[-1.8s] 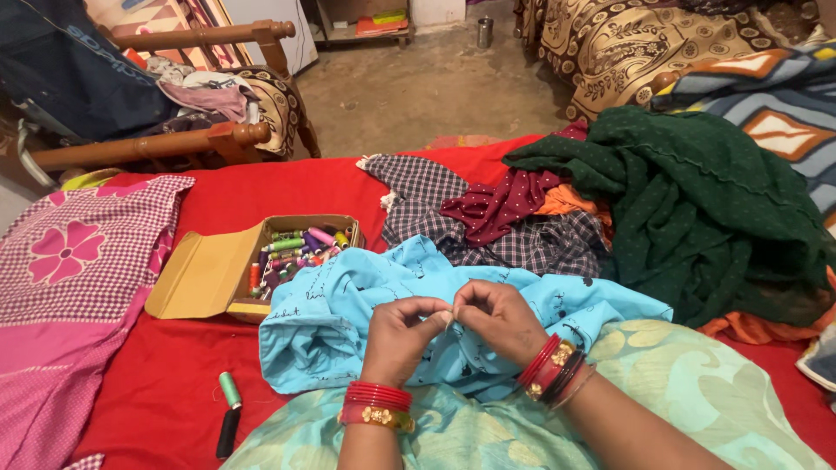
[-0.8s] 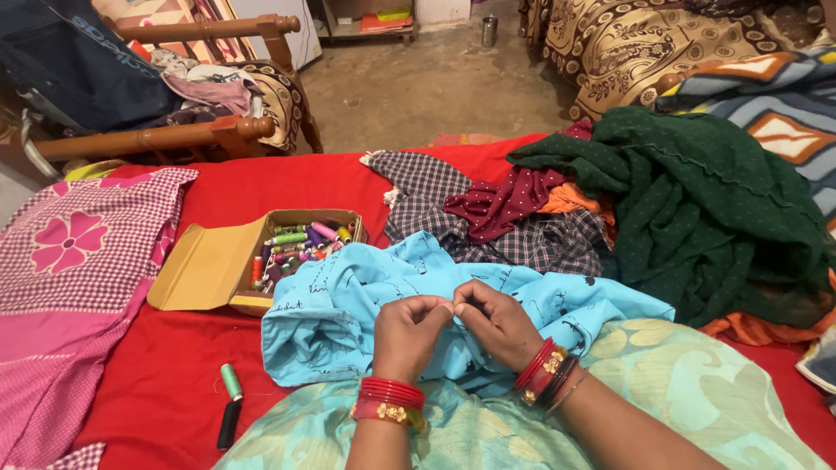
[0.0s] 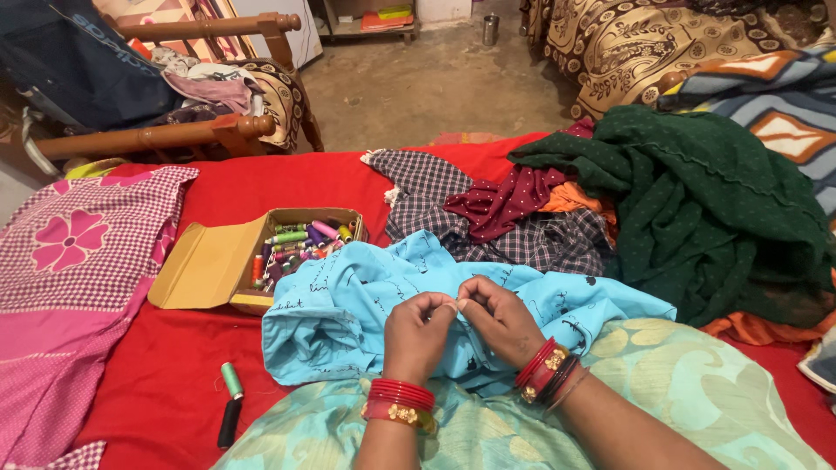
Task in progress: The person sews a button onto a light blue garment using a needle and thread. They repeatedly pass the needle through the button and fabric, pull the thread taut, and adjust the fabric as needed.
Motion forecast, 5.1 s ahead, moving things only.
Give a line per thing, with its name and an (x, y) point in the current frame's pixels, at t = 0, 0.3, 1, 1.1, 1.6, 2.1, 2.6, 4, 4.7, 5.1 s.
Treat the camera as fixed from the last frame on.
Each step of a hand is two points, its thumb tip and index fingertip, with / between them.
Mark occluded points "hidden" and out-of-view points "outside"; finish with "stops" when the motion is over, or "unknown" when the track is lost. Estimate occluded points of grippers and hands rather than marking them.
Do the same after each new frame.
sewing needle with thread: (455, 303) (457, 305) (455, 303) (456, 302) (457, 307) (460, 316) (451, 308) (419, 292) (432, 311) (427, 309)
small white button: hidden hidden (456, 303) (458, 302) (461, 311) hidden hidden (447, 317) (460, 312) (458, 316)
left hand: (450, 306)/(452, 309) (453, 310)/(453, 309) (448, 310)/(453, 308) (449, 308)/(453, 308) (455, 309)/(458, 310) (458, 318)/(458, 313) (447, 310)/(443, 309) (417, 289)/(411, 292) (437, 322)/(429, 313) (427, 324)/(423, 320)
right hand: (461, 304)/(460, 306) (463, 307)/(462, 310) (460, 299)/(465, 293) (465, 301)/(465, 295) (465, 310)/(462, 307) (473, 299)/(472, 304) (470, 300)/(469, 308) (448, 333)/(445, 320) (462, 322)/(473, 312) (462, 326)/(461, 316)

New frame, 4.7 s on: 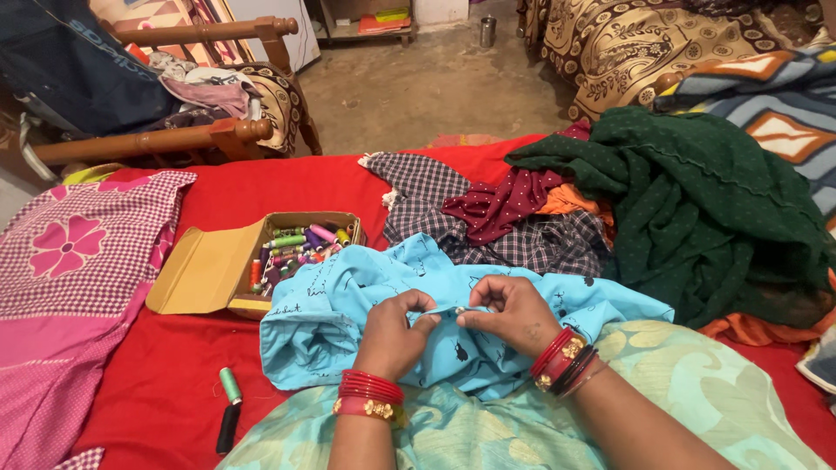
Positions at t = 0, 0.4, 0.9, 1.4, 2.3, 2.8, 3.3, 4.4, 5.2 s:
sewing needle with thread: (432, 309) (426, 307) (418, 304) (409, 294) (389, 271) (417, 281) (452, 298) (438, 333) (451, 328)
left hand: (436, 320)/(429, 312) (427, 323)/(423, 319) (417, 307)/(411, 304) (409, 293)/(406, 292) (382, 272)/(380, 263) (417, 277)/(406, 250) (445, 294)/(440, 281) (430, 338)/(435, 336) (446, 337)/(447, 329)
right hand: (462, 321)/(473, 310) (461, 325)/(461, 314) (464, 324)/(469, 314) (460, 327)/(461, 318) (468, 323)/(462, 321) (474, 283)/(455, 313) (471, 300)/(461, 307) (459, 335)/(457, 334) (460, 331)/(460, 333)

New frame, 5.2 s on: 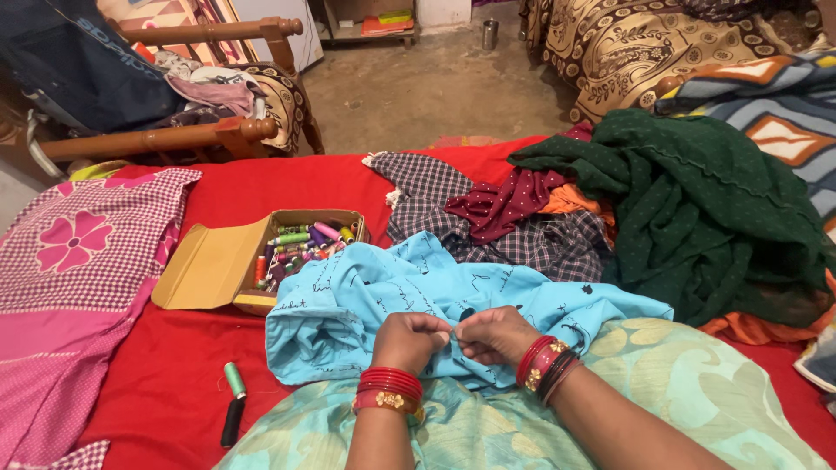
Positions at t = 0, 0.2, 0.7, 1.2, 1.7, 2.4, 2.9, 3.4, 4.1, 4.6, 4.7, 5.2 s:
sewing needle with thread: (451, 329) (444, 337) (433, 313) (463, 307) (453, 322) (447, 328) (451, 332) (453, 330) (458, 322) (424, 311) (413, 313) (391, 309)
left hand: (445, 337)/(447, 329) (438, 346)/(437, 341) (433, 312)/(433, 310) (459, 308)/(462, 303) (448, 321)/(450, 316) (434, 334)/(441, 326) (440, 341)/(445, 336) (446, 337)/(450, 332) (452, 325)/(450, 326) (425, 310)/(425, 310) (416, 313)/(418, 309) (394, 306)/(393, 304)
right hand: (460, 332)/(459, 334) (466, 318)/(465, 325) (475, 310)/(473, 317) (465, 307)/(455, 350) (464, 332)/(463, 327) (461, 328)/(462, 325) (466, 332)/(458, 331) (464, 330)/(457, 331) (454, 337)/(452, 342) (454, 333)/(453, 338) stops

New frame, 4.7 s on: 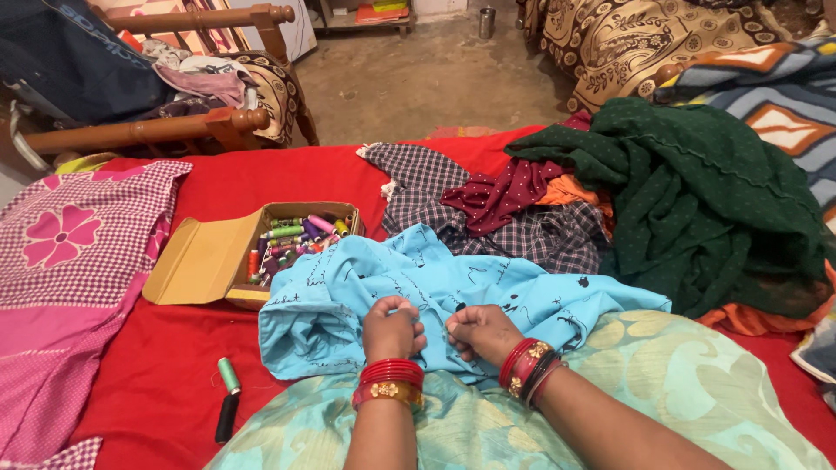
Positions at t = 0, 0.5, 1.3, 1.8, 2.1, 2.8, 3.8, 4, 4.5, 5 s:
sewing needle with thread: (405, 308) (382, 304) (393, 301) (394, 302) (391, 302) (390, 302) (349, 290) (346, 289) (370, 293) (437, 307)
left hand: (408, 308)/(409, 304) (385, 301)/(384, 299) (400, 299)/(401, 296) (401, 299)/(401, 296) (399, 298)/(399, 295) (398, 298)/(397, 295) (353, 288)/(351, 285) (349, 288)/(348, 285) (373, 295)/(362, 280) (438, 319)/(435, 302)
right hand: (448, 327)/(446, 332) (453, 328)/(451, 333) (434, 348)/(448, 320) (450, 343)/(455, 320) (452, 343)/(450, 325) (448, 340)/(449, 326) (444, 340)/(450, 337) (445, 341)/(452, 336) (448, 327)/(447, 316) (449, 320)/(445, 308)

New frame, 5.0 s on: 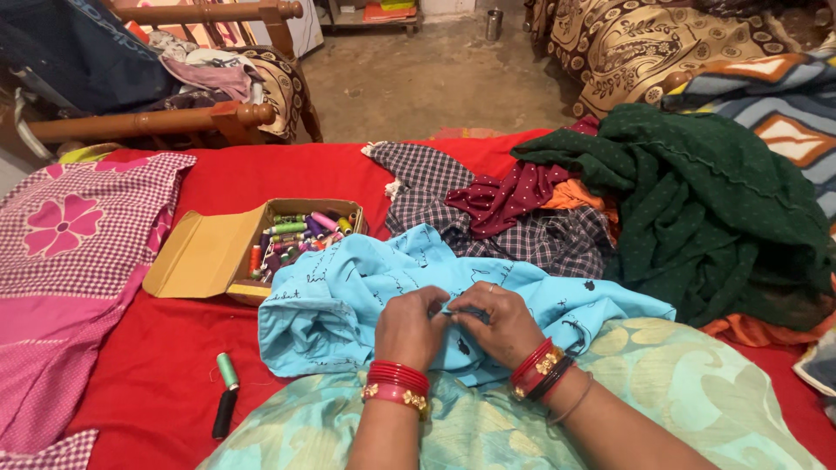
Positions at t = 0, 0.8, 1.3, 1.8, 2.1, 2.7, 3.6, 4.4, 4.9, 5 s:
sewing needle with thread: (444, 304) (448, 287) (453, 302) (463, 290) (453, 302) (439, 295) (456, 304) (443, 305) (456, 312) (448, 307)
left hand: (444, 317)/(442, 299) (415, 286)/(425, 293) (437, 290)/(440, 301) (433, 284)/(444, 293) (441, 289)/(447, 297) (441, 291)/(451, 297) (461, 306)/(455, 306) (441, 307)/(435, 306) (453, 317)/(448, 317) (446, 309)/(442, 310)
right hand: (456, 317)/(452, 305) (459, 319)/(461, 308) (472, 295)/(471, 316) (473, 299)/(465, 303) (466, 303)/(457, 313) (485, 286)/(483, 309) (468, 309)/(463, 297) (472, 300)/(470, 308) (477, 299)/(472, 305) (475, 305)/(471, 311)

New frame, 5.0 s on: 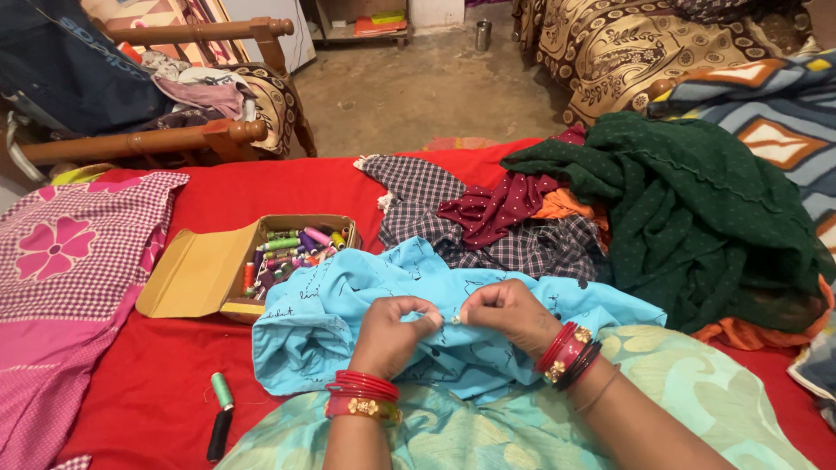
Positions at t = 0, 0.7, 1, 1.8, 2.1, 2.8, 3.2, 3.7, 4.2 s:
sewing needle with thread: (441, 317) (447, 309) (452, 319) (410, 282) (414, 278) (407, 269) (399, 275) (400, 277) (398, 287)
small white button: (457, 319) (452, 314) (454, 311) (458, 300) (458, 300) (458, 300) (458, 300) (458, 300) hidden
left hand: (439, 320)/(436, 320) (447, 315)/(445, 301) (450, 323)/(448, 326) (406, 280)/(426, 286) (408, 278)/(421, 273) (408, 275)/(404, 262) (395, 280)/(382, 256) (399, 284)/(380, 261) (405, 283)/(403, 271)
right hand: (468, 315)/(464, 321) (461, 313)/(457, 318) (464, 329)/(458, 321) (465, 311)/(459, 289) (456, 306)/(451, 278) (434, 312)/(432, 306) (405, 351)/(404, 335) (410, 360)/(411, 343) (426, 325)/(429, 326)

